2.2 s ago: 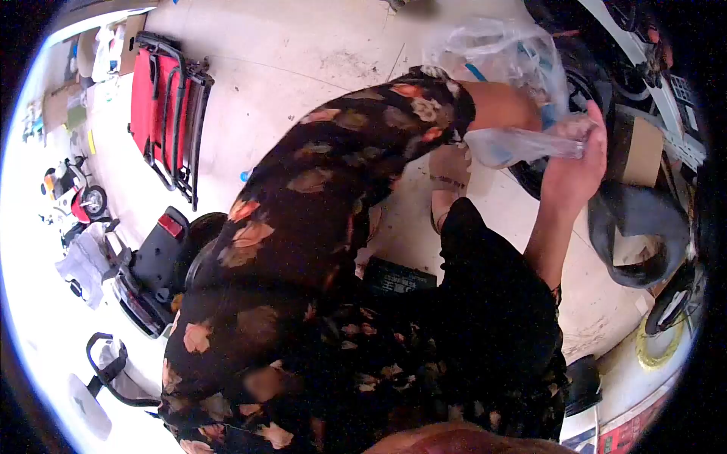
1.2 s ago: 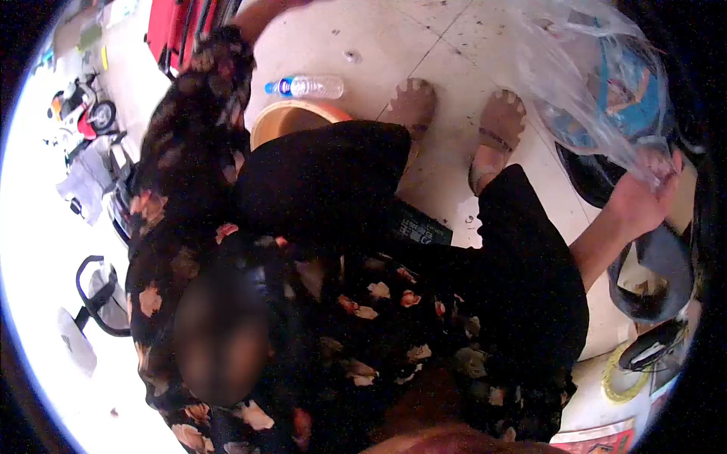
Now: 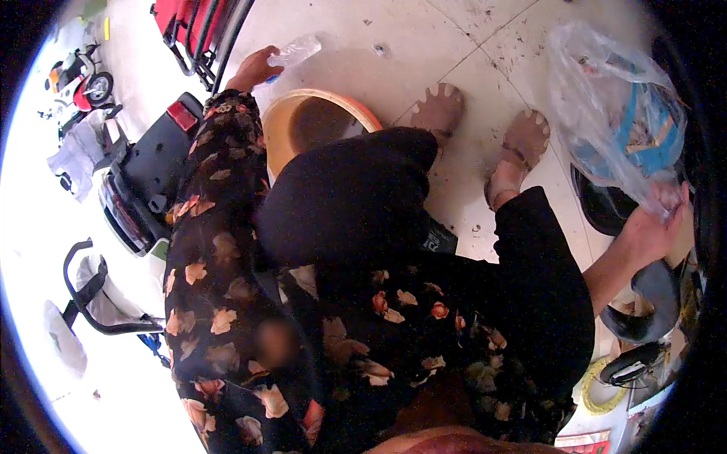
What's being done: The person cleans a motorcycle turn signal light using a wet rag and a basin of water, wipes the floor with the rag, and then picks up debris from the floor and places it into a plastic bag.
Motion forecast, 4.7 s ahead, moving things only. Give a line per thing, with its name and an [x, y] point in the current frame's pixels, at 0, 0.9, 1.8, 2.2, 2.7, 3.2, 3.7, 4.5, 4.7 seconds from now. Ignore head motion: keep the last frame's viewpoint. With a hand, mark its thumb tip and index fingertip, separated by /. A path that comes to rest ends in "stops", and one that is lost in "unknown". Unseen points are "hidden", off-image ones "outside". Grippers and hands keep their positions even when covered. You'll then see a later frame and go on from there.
clear plastic trash bag: [619, 113] [619, 116] [649, 147] [655, 157] [660, 157] [661, 153] [674, 200] [684, 183] [686, 184]
plastic water bottle with blue label: [293, 53] [275, 52] hidden hidden hidden hidden hidden hidden hidden
small dark part in clear packet: [381, 50] [381, 45] [640, 89] [657, 116] [676, 139] [692, 151] [686, 171] [670, 173] [668, 169]
left hand: [286, 63]/[282, 49] [386, 55]/[383, 41] [661, 97]/[660, 102] [678, 134]/[678, 135] unknown
right hand: [678, 213]/[678, 185] [676, 205]/[676, 179] [678, 206]/[677, 180] [678, 210]/[678, 189] [677, 208]/[677, 187] [677, 206]/[676, 185] [685, 210]/[692, 200] [683, 209]/[681, 205] [682, 211]/[680, 205]

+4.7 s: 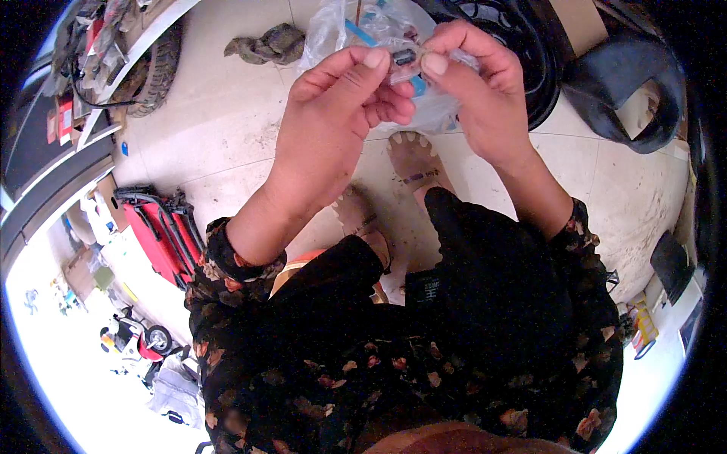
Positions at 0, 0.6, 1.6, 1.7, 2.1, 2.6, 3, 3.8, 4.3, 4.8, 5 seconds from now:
clear plastic trash bag: [384, 51] [386, 47] [379, 44] [379, 43] [379, 50] [364, 50] [363, 52] [417, 56] [403, 60] [430, 64] [421, 67]
small dark part in clear packet: [403, 57] [409, 57] [407, 53] [403, 50] [339, 17] outside hidden hidden hidden hidden hidden
dirty olive-gray rag: [267, 45] [267, 45] [267, 45] [267, 45] [267, 45] [267, 45] [267, 45] [299, 47] [293, 116] [221, 189] [251, 148]
left hand: [372, 55]/[398, 64] [379, 58]/[397, 70] [388, 57]/[394, 46] [386, 59]/[392, 46] [323, 19]/[334, 18] outside outside [288, 31]/[260, 24] [290, 111]/[285, 91] [213, 177]/[205, 180] [243, 142]/[229, 129]
right hand: [427, 60]/[424, 61] [425, 63]/[423, 49] [421, 54]/[418, 47] [417, 54]/[416, 49] [423, 48]/[420, 46] [423, 48]/[419, 45] [422, 48]/[419, 48] [546, 50]/[543, 42] [526, 46]/[521, 33] [549, 73]/[543, 65] [542, 68]/[535, 59]

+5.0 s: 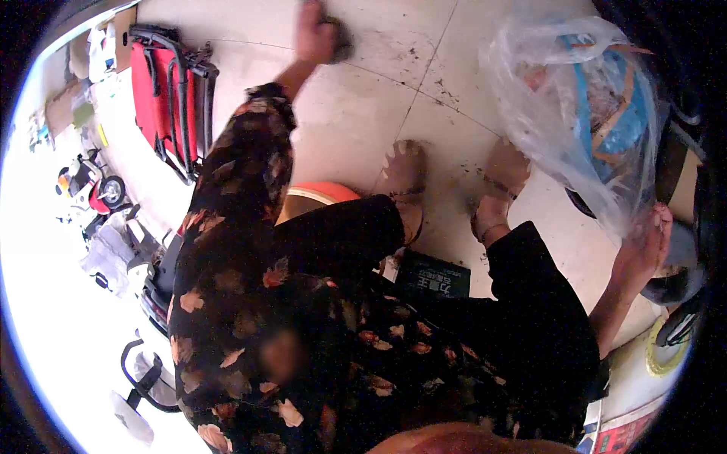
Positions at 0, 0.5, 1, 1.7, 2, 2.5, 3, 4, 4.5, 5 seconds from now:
clear plastic trash bag: [579, 113] [589, 108] [582, 123] [592, 149] [584, 138] [587, 129] [585, 141] [577, 144] [605, 138] [611, 155]
dirty olive-gray rag: [334, 40] [396, 21] [431, 39] [273, 74] [373, 71] [379, 16] [444, 94] [472, 107] [439, 11] [602, 125]
left hand: [328, 29]/[320, 6] [379, 9]/outside [453, 27]/[462, 12] [268, 63]/[268, 53] [361, 77]/[360, 50] [360, 2]/outside [434, 81]/[463, 71] [473, 110]/[479, 76] [444, 8]/outside [613, 130]/[622, 93]
right hand: [657, 221]/[657, 208] [664, 217]/[666, 205] [659, 211]/[664, 197] [666, 220]/[667, 203] [659, 217]/[662, 199] [663, 212]/[665, 196] [663, 210]/[664, 191] [655, 206]/[655, 190] [657, 215]/[659, 198] [647, 210]/[644, 197]

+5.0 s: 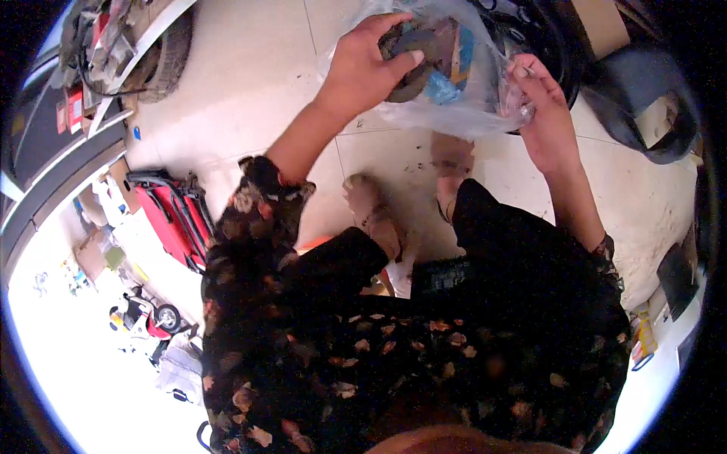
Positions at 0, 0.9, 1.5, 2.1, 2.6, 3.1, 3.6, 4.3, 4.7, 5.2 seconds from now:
clear plastic trash bag: [437, 70] [447, 103] [422, 114] [467, 10] [500, 26] stops
dirty olive-gray rag: [407, 59] [434, 48] [357, 50] [260, 84] [337, 48] [400, 153] [234, 74] [406, 185] [323, 21] [401, 141]
left hand: [416, 53]/[404, 18] [412, 27]/[405, 19] [194, 11]/outside [227, 73]/[220, 73] [357, 60]/[345, 34] [381, 156]/[393, 144] [230, 74]/[217, 72] [399, 184]/[407, 178] [306, 20]/outside [407, 142]/[417, 129]
right hand: [521, 72]/[511, 66] [518, 54]/[507, 49] [514, 62]/[483, 51] unknown

